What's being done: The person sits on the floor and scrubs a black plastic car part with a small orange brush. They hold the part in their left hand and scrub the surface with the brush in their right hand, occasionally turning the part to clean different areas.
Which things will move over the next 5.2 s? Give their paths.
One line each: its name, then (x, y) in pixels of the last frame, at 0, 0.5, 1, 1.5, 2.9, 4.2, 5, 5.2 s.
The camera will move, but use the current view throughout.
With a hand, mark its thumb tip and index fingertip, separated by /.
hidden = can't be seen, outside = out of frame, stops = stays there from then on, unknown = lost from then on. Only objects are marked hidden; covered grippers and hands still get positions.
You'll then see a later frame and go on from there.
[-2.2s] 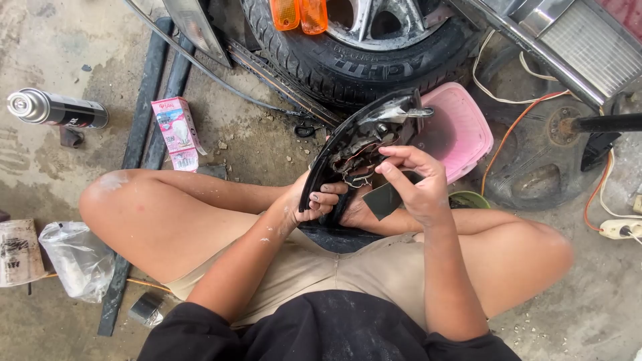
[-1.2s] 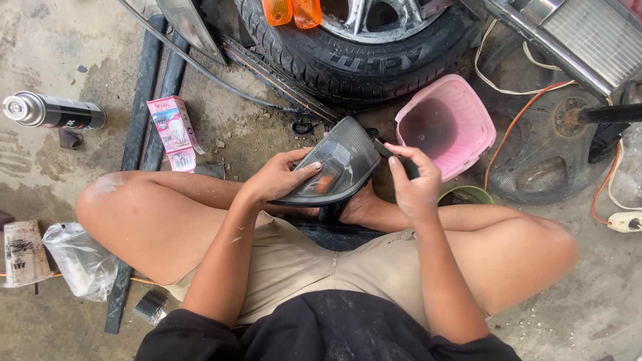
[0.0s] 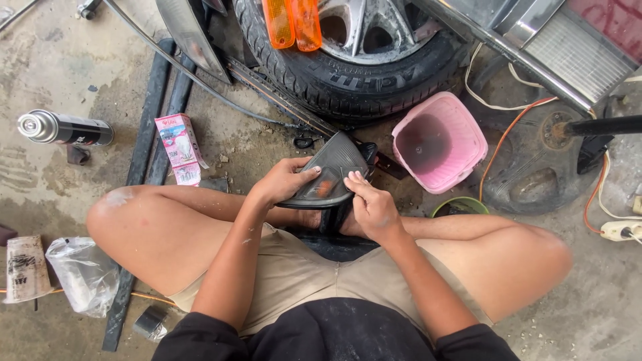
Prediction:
black car corner lamp with clear lens: (330, 171) (329, 172) (331, 158) (332, 161) (331, 158) (327, 155) stops
dark sandpaper piece: hidden (356, 188) (369, 174) (368, 192) (354, 195) hidden hidden hidden
left hand: (323, 172)/(321, 160) (323, 170)/(323, 157) (327, 165)/(319, 151) (321, 169)/(317, 162) (312, 162)/(303, 155) (301, 158)/(296, 155) stops
right hand: (359, 195)/(345, 181) (353, 192)/(343, 179) (361, 168)/(354, 159) (353, 179)/(346, 180) (336, 184)/(331, 182) (343, 172)/(337, 165) (355, 159)/(355, 143) (345, 165)/(338, 148)

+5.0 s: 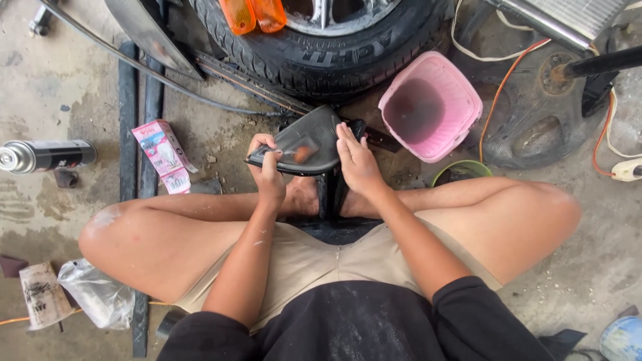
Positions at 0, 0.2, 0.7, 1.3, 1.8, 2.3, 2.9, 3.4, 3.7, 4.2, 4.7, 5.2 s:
black car corner lamp with clear lens: (304, 143) (304, 143) (304, 143) (301, 142) (298, 142) (309, 154) (309, 151) (316, 155) (319, 156) (319, 157) (317, 157) (313, 162)
dark sandpaper piece: hidden hidden hidden hidden hidden hidden (321, 165) (344, 164) (350, 160) (351, 162) (347, 165) (344, 173)
left hand: (280, 151)/(274, 151) (278, 152)/(273, 150) (282, 151)/(278, 149) (282, 150)/(277, 148) (279, 151)/(273, 147) (285, 162)/(283, 154) (263, 147)/(297, 128) (302, 181)/(314, 128) (295, 181)/(312, 128) (300, 185)/(308, 124) (303, 184)/(306, 123) (311, 179)/(310, 126)
right hand: (339, 141)/(337, 124) (330, 149)/(320, 132) (322, 147)/(309, 132) (321, 147)/(309, 133) (325, 148)/(320, 134) (340, 146)/(339, 128) (303, 152)/(299, 159) (320, 153)/(323, 164) (330, 152)/(331, 160) (328, 154)/(331, 164) (324, 156)/(322, 164) (318, 165)/(320, 172)

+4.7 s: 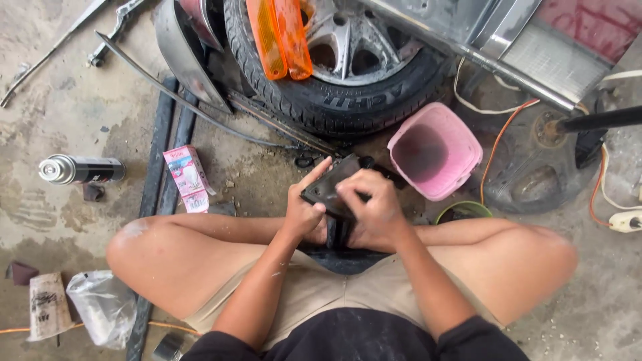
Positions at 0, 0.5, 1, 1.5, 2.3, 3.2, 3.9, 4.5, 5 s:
left hand: (322, 210)/(327, 157) (330, 206)/(330, 160) (324, 198)/(329, 155) (324, 207)/(331, 164) (334, 230)/(340, 166) (335, 232)/(336, 167) (332, 231)/(334, 170) (319, 216)/(332, 162) (318, 221)/(333, 170)
right hand: (342, 186)/(339, 193) (336, 194)/(336, 200) (334, 193)/(333, 199) (337, 199)/(335, 202) (356, 201)/(338, 203) (346, 220)/(330, 212) (332, 226)/(328, 210) (346, 203)/(339, 190) (349, 194)/(337, 193)

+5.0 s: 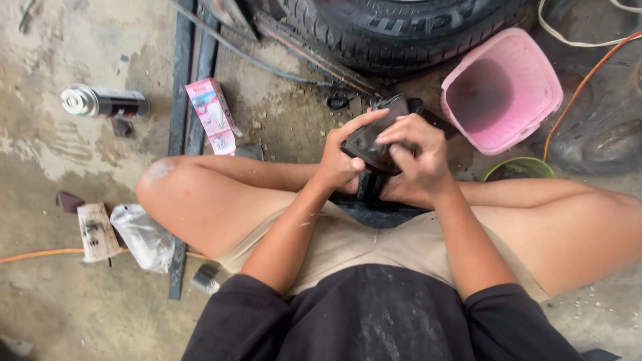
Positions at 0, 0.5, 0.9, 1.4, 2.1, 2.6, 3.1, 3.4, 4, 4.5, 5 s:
left hand: (356, 175)/(376, 115) (378, 174)/(386, 106) (373, 175)/(384, 109) (372, 171)/(378, 109) (384, 182)/(387, 113) (386, 182)/(384, 114) (386, 184)/(384, 111) (385, 184)/(383, 116) (378, 176)/(378, 109) (378, 178)/(378, 113) (375, 170)/(378, 108)
right hand: (393, 145)/(379, 143) (393, 142)/(381, 145) (401, 144)/(390, 145) (403, 136)/(394, 136) (398, 148)/(388, 146) (373, 170)/(386, 153) (387, 163)/(373, 160) (402, 144)/(386, 147) (401, 144)/(386, 145) (400, 156)/(381, 151) (399, 151)/(379, 148)

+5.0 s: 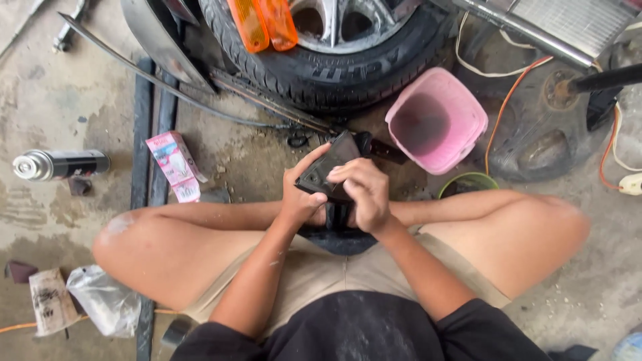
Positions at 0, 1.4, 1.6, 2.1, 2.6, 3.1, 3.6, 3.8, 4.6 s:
black car corner lamp with clear lens: (330, 168) (328, 168) (328, 168) (328, 166) (328, 169) (332, 170) (332, 171) (333, 170) (344, 172)
dark sandpaper piece: hidden (342, 153) hidden hidden hidden (435, 129) (412, 133) (408, 126) hidden
left hand: (328, 202)/(326, 145) (323, 190)/(322, 143) (326, 190)/(323, 143) (325, 183)/(318, 137) (321, 185)/(315, 139) (310, 186)/(324, 152) (315, 180)/(327, 152) (317, 177)/(328, 147) (353, 223)/(343, 158)
right hand: (347, 182)/(330, 181) (352, 163)/(338, 161) (347, 171)/(331, 168) (351, 165)/(333, 166) (346, 167)/(331, 168) (435, 119)/(434, 126) (412, 130)/(412, 130) (407, 129)/(398, 114) (367, 196)/(348, 191)

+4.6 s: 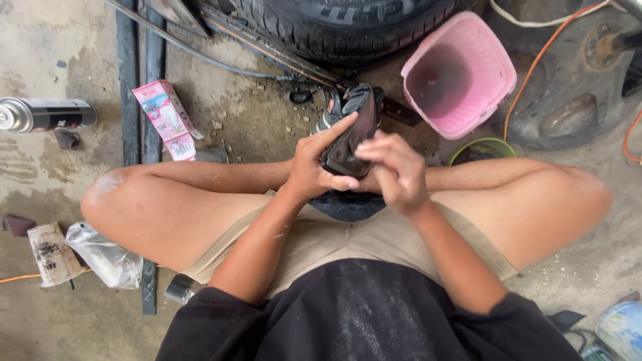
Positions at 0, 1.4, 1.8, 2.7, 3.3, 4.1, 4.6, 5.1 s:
black car corner lamp with clear lens: (352, 133) (349, 135) (347, 135) (349, 138) (341, 136) (345, 128) (346, 139) (344, 152)
dark sandpaper piece: hidden hidden hidden (370, 146) hidden hidden (380, 133) (405, 165)
left hand: (360, 191)/(352, 117) (352, 186)/(347, 118) (350, 185)/(344, 112) (352, 192)/(346, 116) (344, 185)/(339, 116) (348, 181)/(341, 114) (328, 153)/(342, 119) (284, 153)/(322, 126)
right hand: (376, 162)/(356, 155) (368, 178)/(342, 162) (381, 166)/(348, 150) (389, 140)/(360, 140) (364, 168)/(336, 158) (351, 165)/(335, 162) (374, 132)/(367, 123) (431, 140)/(414, 125)

